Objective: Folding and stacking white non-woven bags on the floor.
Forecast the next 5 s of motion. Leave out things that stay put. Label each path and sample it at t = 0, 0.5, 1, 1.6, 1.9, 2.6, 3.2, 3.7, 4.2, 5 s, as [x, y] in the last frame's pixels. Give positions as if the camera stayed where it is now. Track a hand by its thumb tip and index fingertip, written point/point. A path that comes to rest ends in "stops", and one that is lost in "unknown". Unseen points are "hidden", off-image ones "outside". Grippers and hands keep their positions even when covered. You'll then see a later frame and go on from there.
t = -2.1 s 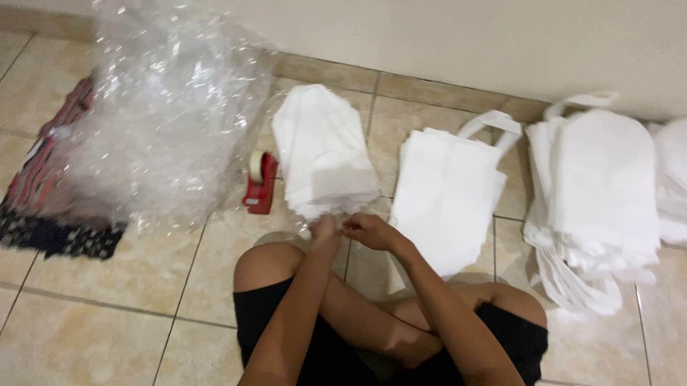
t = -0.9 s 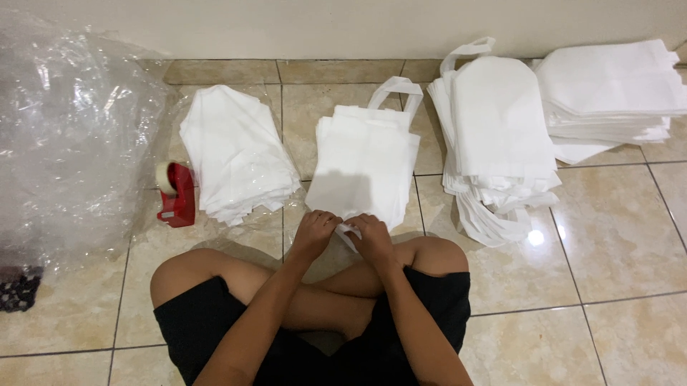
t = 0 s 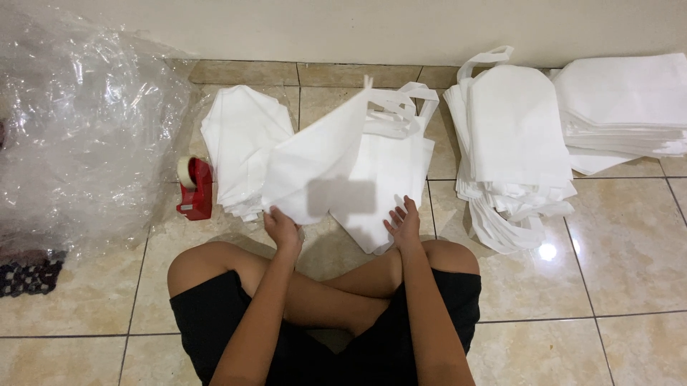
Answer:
white non-woven bag: [318, 163] [305, 177] [316, 176] [366, 167] [377, 168] [378, 160] [381, 161] [381, 160] [381, 156] [386, 153]
small stack of white non-woven bags: [386, 182] [386, 182] [386, 182] [386, 182] [386, 182] [381, 174] [381, 174] [378, 171] [379, 167] [382, 163]
left hand: [272, 208]/[280, 209] [279, 203]/[243, 214] [293, 208]/[271, 201] [345, 209]/[344, 212] [357, 217]/[356, 217] [360, 232]/[358, 234] [373, 253]/[375, 242] [360, 223]/[362, 218] [363, 236]/[368, 234] [363, 248]/[362, 240]
right hand: [406, 195]/[405, 204] [387, 199]/[384, 204] [352, 233]/[375, 205] [395, 207]/[392, 189] [384, 235]/[395, 192] [395, 215]/[387, 215] [390, 216]/[380, 207] [370, 227]/[367, 213] [384, 210]/[377, 204] [395, 209]/[386, 198]

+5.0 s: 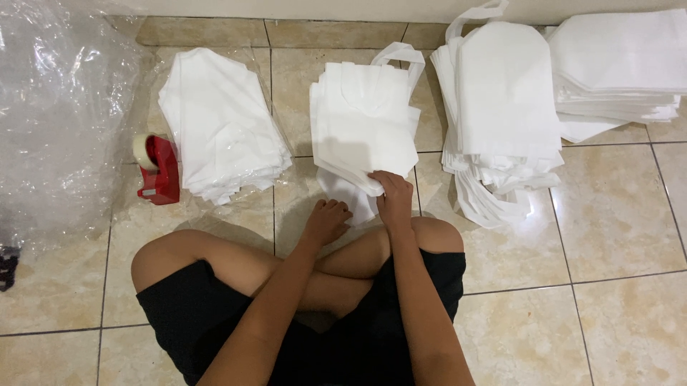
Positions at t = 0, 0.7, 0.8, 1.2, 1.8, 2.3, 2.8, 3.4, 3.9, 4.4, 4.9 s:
white non-woven bag: [367, 125] [362, 131] [365, 131] [363, 144] [362, 143] [358, 158] [350, 165] [350, 159] [354, 155] [352, 152] [360, 147]
small stack of white non-woven bags: [364, 135] [358, 140] [360, 140] [361, 154] [361, 149] [354, 165] [348, 175] [353, 168] [357, 163] [356, 159] [362, 152]
left hand: [347, 225]/[345, 217] [349, 206]/[346, 207] [350, 208]/[348, 208] [322, 196]/[307, 185] [327, 196]/[312, 184] [311, 180]/[310, 186] [318, 185]/[304, 179] [328, 189]/[304, 170] [326, 189]/[305, 172] [327, 189]/[301, 169] [328, 187]/[308, 175]
right hand: [379, 186]/[368, 175] [357, 208]/[350, 191] [358, 209]/[349, 190] [357, 222]/[349, 212] [380, 180]/[400, 182] [382, 185]/[395, 173] [377, 180]/[390, 176] [375, 180]/[396, 178] [376, 178]/[398, 175] [377, 179]/[400, 173] [403, 174]/[406, 170]

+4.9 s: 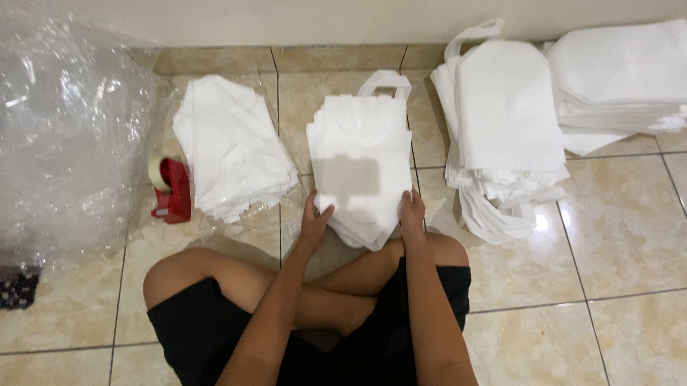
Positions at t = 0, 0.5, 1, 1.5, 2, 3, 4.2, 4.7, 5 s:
white non-woven bag: [363, 165] [362, 165] [361, 165] [359, 160] [351, 191] [349, 209] [340, 214] [346, 223] [339, 224]
small stack of white non-woven bags: [361, 172] [360, 172] [353, 152] stops
left hand: [332, 205]/[313, 193] [344, 224]/[316, 194] [349, 243]/[354, 221] [333, 215]/[323, 202] [331, 220]/[319, 198] [283, 208]/[287, 181] [301, 205]/[302, 180] [305, 197]/[303, 193] [322, 235]/[316, 233]
right hand: [406, 190]/[409, 186] [404, 197]/[409, 187] [368, 227]/[373, 196] [369, 209]/[357, 203] [319, 268]/[318, 224] [376, 197]/[377, 172] [377, 198]/[372, 174] [374, 202]/[374, 194] [373, 201]/[365, 190]

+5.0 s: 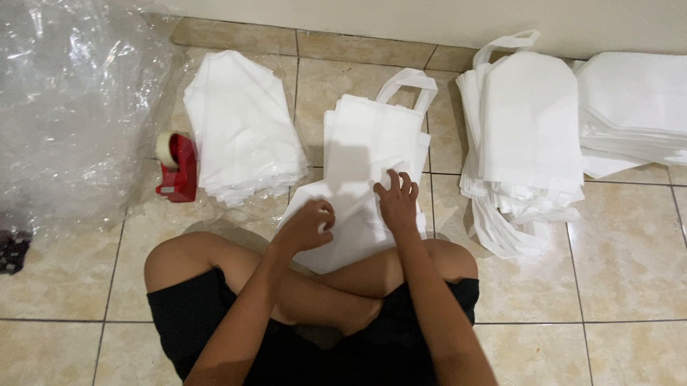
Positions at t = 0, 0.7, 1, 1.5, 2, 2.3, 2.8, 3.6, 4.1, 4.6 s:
white non-woven bag: [349, 223] [348, 218] [351, 214] [353, 217] [350, 217] [349, 217] [350, 217] [350, 220] [350, 219] [350, 203]
left hand: [331, 233]/[326, 230] [348, 253]/[338, 212] [350, 250]/[347, 210] [343, 232]/[336, 204] [351, 240]/[338, 200] [339, 219]/[330, 199] [343, 217]/[335, 205] [321, 205]/[321, 192] [333, 273]/[345, 215] [341, 242]/[344, 220]
right hand: [385, 203]/[378, 191] [363, 238]/[389, 206] [357, 223]/[355, 205] [374, 200]/[395, 182] [346, 233]/[360, 193] [341, 239]/[349, 198] [355, 253]/[343, 209] [382, 204]/[384, 178] [378, 237]/[392, 196] [355, 239]/[368, 199]

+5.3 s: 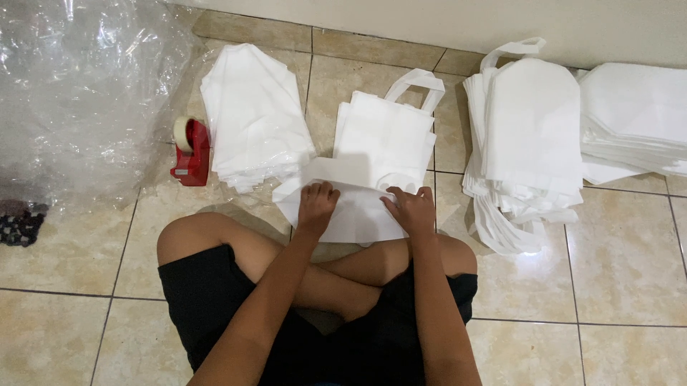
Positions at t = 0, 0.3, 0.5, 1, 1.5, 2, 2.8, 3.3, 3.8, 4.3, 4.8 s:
white non-woven bag: [352, 200] [358, 197] [358, 198] [359, 196] [359, 198] [357, 199] [359, 198] [362, 198] [364, 192] [360, 192] [365, 198]
left hand: [328, 195]/[332, 196] [340, 214]/[341, 186] [343, 217]/[339, 187] [345, 216]/[340, 186] [344, 213]/[351, 200] [345, 213]/[352, 202] [344, 215]/[349, 204] [356, 233]/[350, 207] [356, 226]/[356, 220] [342, 210]/[364, 193] [357, 233]/[353, 206]
right hand: [387, 198]/[391, 191] [413, 187]/[408, 182] [426, 186]/[425, 182] [377, 201]/[397, 175] [378, 203]/[397, 181] [372, 207]/[389, 181] [392, 195]/[400, 174] [396, 199]/[400, 182] [393, 187]/[399, 183] [385, 186]/[383, 183] [456, 205]/[473, 197]

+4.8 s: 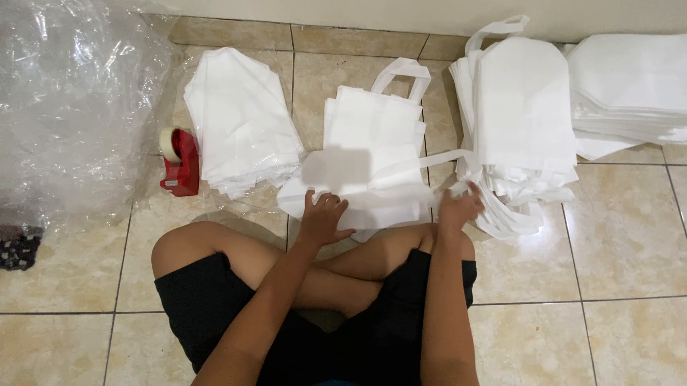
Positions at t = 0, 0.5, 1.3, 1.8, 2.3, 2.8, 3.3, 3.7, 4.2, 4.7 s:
white non-woven bag: [357, 194] [353, 194] [353, 182] [357, 176] [361, 178] [362, 178] [366, 176] [332, 131] [313, 148] [332, 189]
left hand: [352, 230]/[345, 203] [342, 239]/[343, 207] [341, 215]/[342, 200] [326, 190]/[315, 193] [314, 182]/[295, 175] [322, 182]/[308, 181] [326, 195]/[332, 193] [337, 188]/[312, 170] [324, 176]/[321, 172] [245, 167]/[259, 160]
right hand: [449, 194]/[466, 184] [410, 188]/[418, 181] [374, 221]/[373, 194] [378, 201]/[389, 196] [389, 173]/[397, 148] [380, 181]/[386, 160] [379, 187]/[372, 174] [366, 173]/[379, 164] [331, 202]/[340, 176] [386, 201]/[390, 183]

